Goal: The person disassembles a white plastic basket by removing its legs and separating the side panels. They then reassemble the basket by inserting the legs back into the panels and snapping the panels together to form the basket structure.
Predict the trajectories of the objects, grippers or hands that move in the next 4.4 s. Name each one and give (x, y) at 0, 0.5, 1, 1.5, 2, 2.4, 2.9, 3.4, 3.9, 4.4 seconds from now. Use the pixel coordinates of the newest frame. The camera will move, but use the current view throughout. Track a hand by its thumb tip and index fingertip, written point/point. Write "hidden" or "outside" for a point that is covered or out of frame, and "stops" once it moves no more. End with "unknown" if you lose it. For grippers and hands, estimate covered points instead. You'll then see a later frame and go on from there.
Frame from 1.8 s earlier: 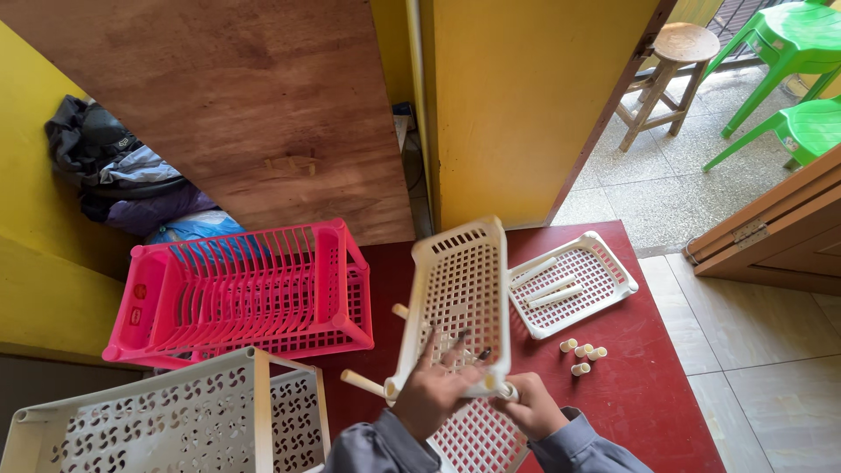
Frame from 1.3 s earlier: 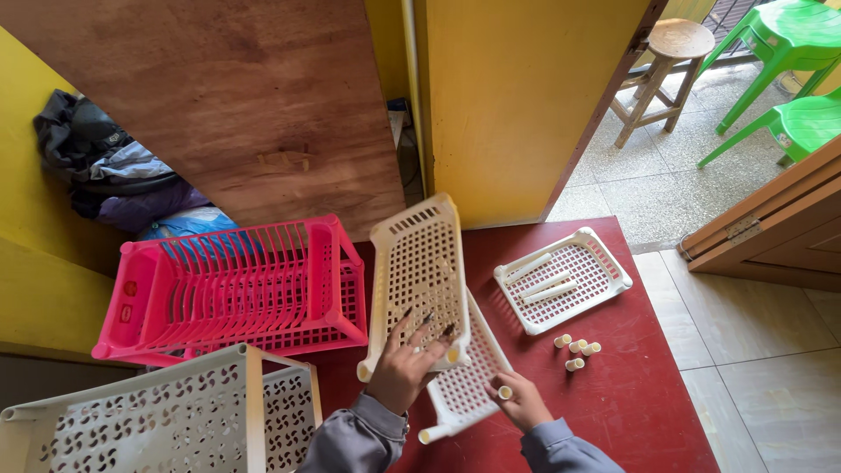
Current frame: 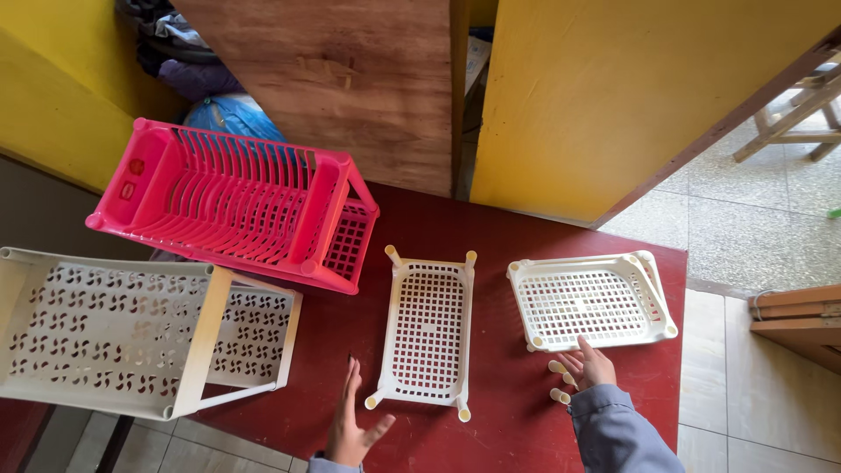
white perforated tray with legs: (428, 332) (430, 318) (436, 309) (436, 314) (441, 315) (444, 314) (436, 306) stops
white plastic tube leg: (463, 409) (463, 409) (455, 385) (449, 383) (448, 386) (444, 389) (512, 358) (552, 314) (601, 303) (601, 303)
white plastic tube leg: (376, 398) (371, 370) stops
left hand: (389, 413)/(355, 366) (383, 365)/(371, 350) (443, 384)/(441, 345) (424, 374)/(432, 343) (416, 369)/(434, 344) (421, 368)/(437, 345) (431, 376)/(437, 339) (433, 385)/(437, 342) (381, 369)/(383, 349) (380, 380)/(375, 373)
right hand: (580, 335)/(572, 339) (556, 353)/(591, 334) (445, 380)/(447, 386) (435, 382)/(447, 394) (443, 375)/(443, 394) (435, 382)/(440, 396) (533, 367)/(535, 364) (524, 352)/(551, 326) (424, 395)/(431, 349) (416, 379)/(423, 344)

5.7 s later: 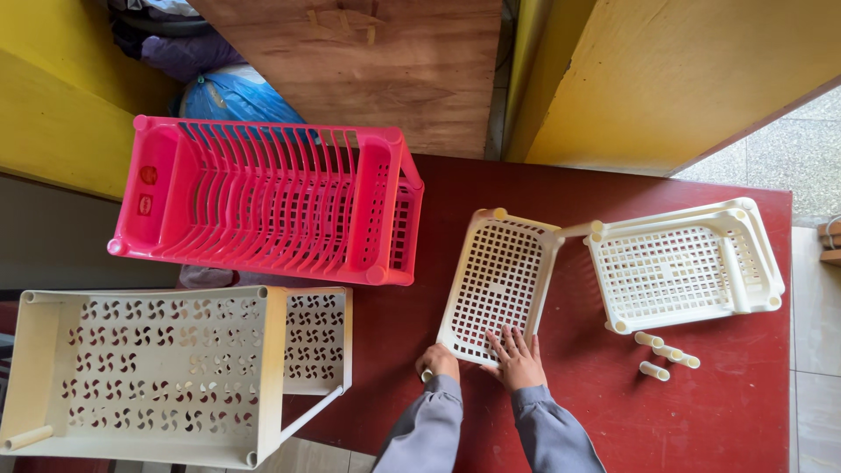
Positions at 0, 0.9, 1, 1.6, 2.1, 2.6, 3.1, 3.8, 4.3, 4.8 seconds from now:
white perforated tray with legs: (498, 289) (497, 292) (499, 292) (491, 289) (486, 293) (496, 292) (496, 288) (490, 285) (492, 322) (462, 345)
white plastic tube leg: (430, 373) (434, 357) (435, 357) hidden hidden (434, 355) (423, 364) (529, 348) (675, 297) (675, 297)
left hand: (443, 361)/(431, 365) (440, 353)/(418, 349) (442, 353)/(418, 351) (436, 372)/(428, 366) (436, 381)/(425, 367) (431, 363)/(418, 352) (423, 356)/(410, 368) (514, 367)/(502, 324) (469, 371)/(458, 381) (489, 375)/(481, 340)
right hand: (480, 365)/(487, 327) (477, 369)/(485, 331) (478, 369)/(485, 331) (476, 368)/(481, 330) (476, 368)/(479, 331) (478, 368)/(482, 332) (479, 366)/(483, 330) (558, 331)/(548, 328) (642, 322)/(675, 294) (563, 351)/(551, 359)

